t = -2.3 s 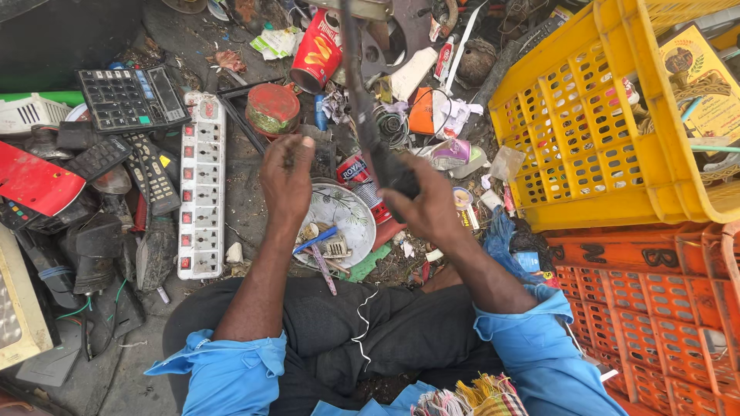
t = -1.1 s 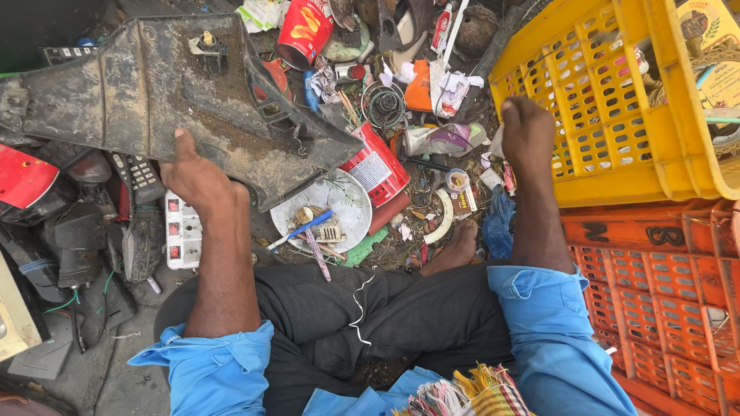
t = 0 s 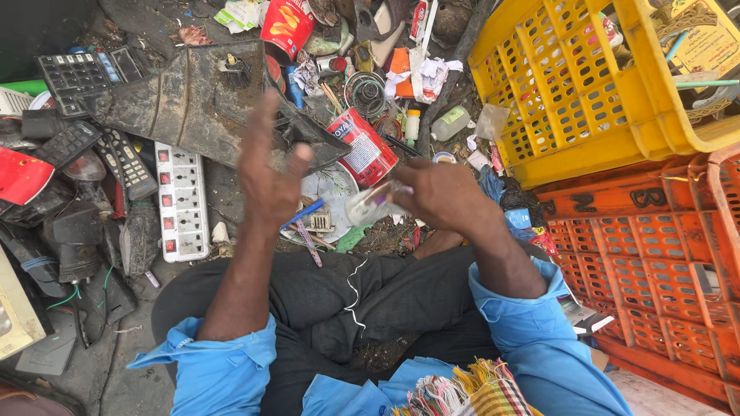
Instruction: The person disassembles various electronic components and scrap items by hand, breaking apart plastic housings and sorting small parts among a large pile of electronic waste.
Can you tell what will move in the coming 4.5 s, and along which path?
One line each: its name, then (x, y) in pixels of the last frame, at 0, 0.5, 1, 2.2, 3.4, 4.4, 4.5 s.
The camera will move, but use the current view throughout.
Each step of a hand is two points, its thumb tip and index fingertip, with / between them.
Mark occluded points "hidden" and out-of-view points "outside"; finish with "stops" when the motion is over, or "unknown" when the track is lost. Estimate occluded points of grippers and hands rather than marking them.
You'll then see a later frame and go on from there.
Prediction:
dark rubber hose: (446, 92) (446, 92) (446, 92) (422, 83) hidden hidden hidden
round black lid: (365, 92) (365, 92) (365, 92) (365, 92) (365, 92) (397, 73) (407, 103)
teal ring: hidden hidden hidden hidden hidden (388, 87) (401, 107)
left hand: (298, 157)/(270, 120) (343, 157)/(345, 153) (351, 162)/(341, 149) (344, 162)/(336, 153) (273, 148)/(261, 138) (290, 135)/(278, 119) (301, 144)/(289, 127)

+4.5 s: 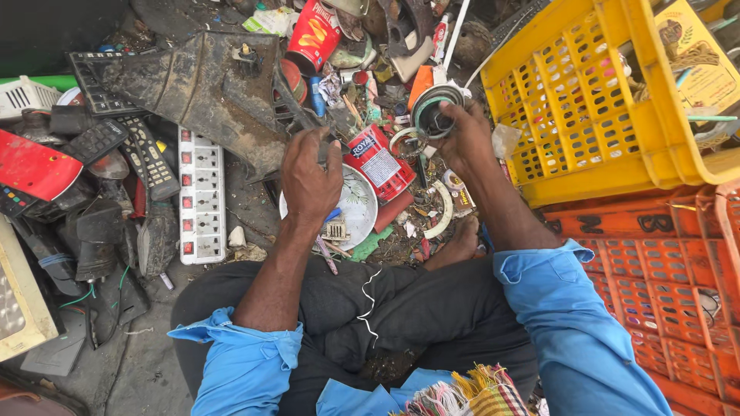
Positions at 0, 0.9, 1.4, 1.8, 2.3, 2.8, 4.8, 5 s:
round black lid: (437, 112) (639, 131) hidden hidden hidden hidden hidden hidden
teal ring: (432, 116) (361, 165) (445, 172) hidden hidden hidden hidden hidden
thin orange ring: hidden hidden hidden hidden hidden hidden (297, 159) (350, 179)
small beige slotted piece: (334, 229) (334, 229) (334, 229) (334, 229) (334, 229) (334, 229) (334, 229) (358, 218)
left hand: (338, 144)/(328, 127) (365, 163)/(359, 149) (391, 181)/(385, 158) (365, 159)/(359, 147) (367, 162)/(360, 149) (361, 161)/(354, 148) (292, 145)/(283, 131) (345, 157)/(345, 150)
right hand: (442, 107)/(455, 96) (630, 156)/(625, 138) (456, 172)/(448, 157) (426, 162)/(434, 155) (476, 129)/(475, 128) (423, 144)/(418, 124) (664, 81)/(680, 72) (370, 206)/(369, 189)

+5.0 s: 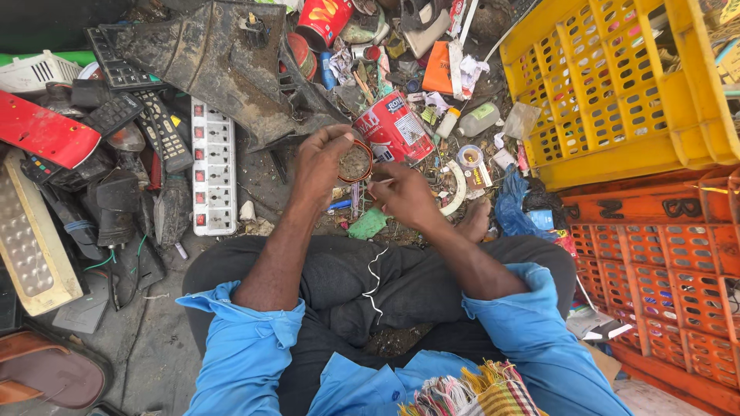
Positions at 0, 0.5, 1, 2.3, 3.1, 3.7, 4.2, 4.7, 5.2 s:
large black plastic panel: (225, 67) (225, 67) (225, 67) (225, 67) (312, 74) (456, 102) (414, 94) (385, 116) (477, 86)
red Royal paint can: (394, 131) (394, 131) (394, 131) (423, 117) hidden hidden hidden hidden hidden
small beige slotted piece: (380, 177) (406, 170) hidden hidden hidden hidden hidden hidden hidden
muddy black plastic fragment: hidden hidden hidden hidden hidden (301, 121) (399, 120) (386, 142) (437, 122)
black L-shaped plastic frame: hidden hidden hidden hidden (262, 107) (262, 107) (262, 107) (262, 107) (280, 61)
left hand: (347, 139)/(348, 132) (326, 127)/(338, 132) (338, 132)/(348, 141) unknown
right hand: (372, 189)/(372, 172) (403, 177)/(414, 149) (467, 157)/(467, 143) (408, 145)/(440, 116) (625, 89)/(691, 37) (449, 148)/(458, 138) (424, 153)/(414, 149) (403, 155)/(404, 151) (473, 137)/(471, 126)

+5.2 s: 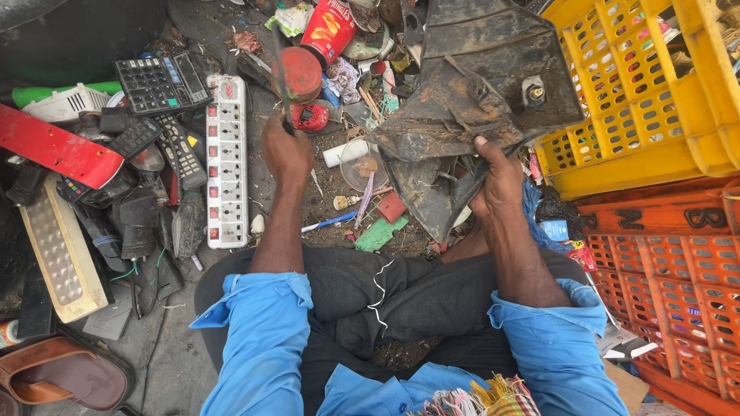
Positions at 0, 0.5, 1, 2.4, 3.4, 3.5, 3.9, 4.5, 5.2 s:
large black plastic panel: (480, 87) (486, 119) hidden hidden hidden hidden hidden hidden hidden
muddy black plastic fragment: (439, 125) (463, 136) hidden hidden hidden hidden hidden hidden hidden
black L-shaped plastic frame: (281, 75) (293, 106) (318, 99) (384, 195) hidden hidden hidden hidden hidden
grey plastic plate with holes: (421, 16) (421, 16) (421, 16) (407, 116) hidden hidden hidden hidden hidden
beige phone case: (430, 45) (430, 45) (430, 45) hidden (440, 126) (441, 128) (410, 158) stops
round red tin: (298, 74) (298, 74) (298, 74) (298, 74) (298, 74) (298, 74) (298, 74) (321, 98) (414, 176)
small blue bottle: (332, 87) (332, 87) (332, 87) (332, 87) (332, 87) (332, 87) (332, 87) (371, 109) (430, 141)
left hand: (296, 131)/(286, 119) (315, 159)/(308, 151) (340, 154)/(337, 145) (383, 172)/(393, 169) (324, 132)/(321, 130) (299, 122)/(289, 115) (318, 118)/(299, 96) (293, 68)/(257, 57) (412, 150)/(402, 135)
right hand: (476, 139)/(475, 128) (498, 149)/(499, 145) outside (434, 148)/(419, 143) (445, 130)/(477, 80) (448, 129)/(472, 85) (422, 148)/(428, 130) (408, 160)/(411, 126) (428, 150)/(431, 122)

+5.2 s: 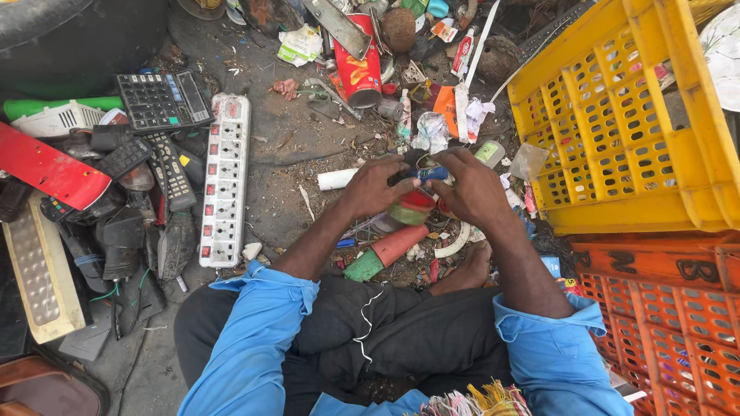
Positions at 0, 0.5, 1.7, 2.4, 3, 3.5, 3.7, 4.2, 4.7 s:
beige phone case: (412, 194) (412, 194) (412, 194) (412, 194) (412, 194) (412, 194) (412, 194) (420, 184) (394, 170)
round red tin: (413, 206) (413, 206) (413, 206) (413, 206) (381, 187) (345, 160) (348, 162) (354, 163) (378, 182)
small blue bottle: (434, 174) (421, 163) (421, 163) (421, 163) (421, 163) (421, 168) (398, 168) hidden hidden
grey metal pipe fitting: hidden (386, 91) (380, 165) (357, 171) (373, 200) (340, 159) (336, 162) (340, 164) (370, 178)
left hand: (416, 183)/(407, 166) (331, 159)/(325, 156) (370, 181)/(372, 152) (356, 175)/(343, 161) (388, 202)/(371, 157) (322, 157)/(319, 150) (316, 154)/(319, 147) (325, 154)/(327, 150) (354, 159)/(364, 163)
right hand: (432, 186)/(436, 158) (389, 100)/(390, 75) (377, 187)/(384, 150) (444, 183)/(442, 167) (396, 234)/(394, 227) (427, 171)/(438, 145) (419, 168)/(433, 136) (411, 191)/(419, 191) (423, 207)/(424, 206)

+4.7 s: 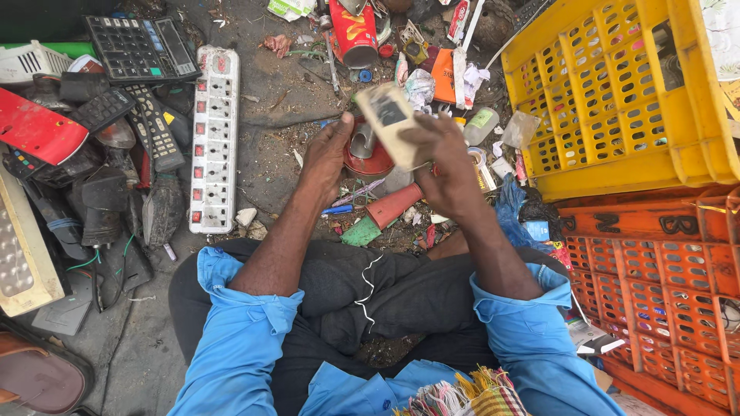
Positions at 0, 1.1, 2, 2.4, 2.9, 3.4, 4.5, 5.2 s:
white plastic tube: (330, 134) (330, 134) (340, 143) stops
clear round plastic lid: (384, 177) (384, 177) (382, 169) (408, 144) stops
lilac pen: (359, 193) (359, 193) (359, 193) (359, 193) (331, 152) (299, 105) (318, 118) (334, 132)
blue and white pen: (338, 210) (338, 210) (338, 210) (338, 210) (338, 210) (338, 210) (324, 109) (340, 127)
red plastic cone: (394, 205) (394, 205) (394, 205) (394, 205) (394, 205) (394, 205) (394, 205) (411, 142)
left hand: (346, 120)/(355, 126) (333, 121)/(337, 125) (324, 154)/(302, 129) (318, 161)/(305, 145) (343, 170)/(342, 154) (309, 120)/(307, 112) (333, 125)/(331, 128) (344, 141)/(335, 145)
right hand: (419, 166)/(421, 165) (443, 197)/(441, 149) (382, 190)/(403, 150) (381, 176)/(374, 168) (382, 184)/(380, 178) (341, 206)/(341, 187) (433, 112)/(433, 107) (408, 159)/(405, 132)

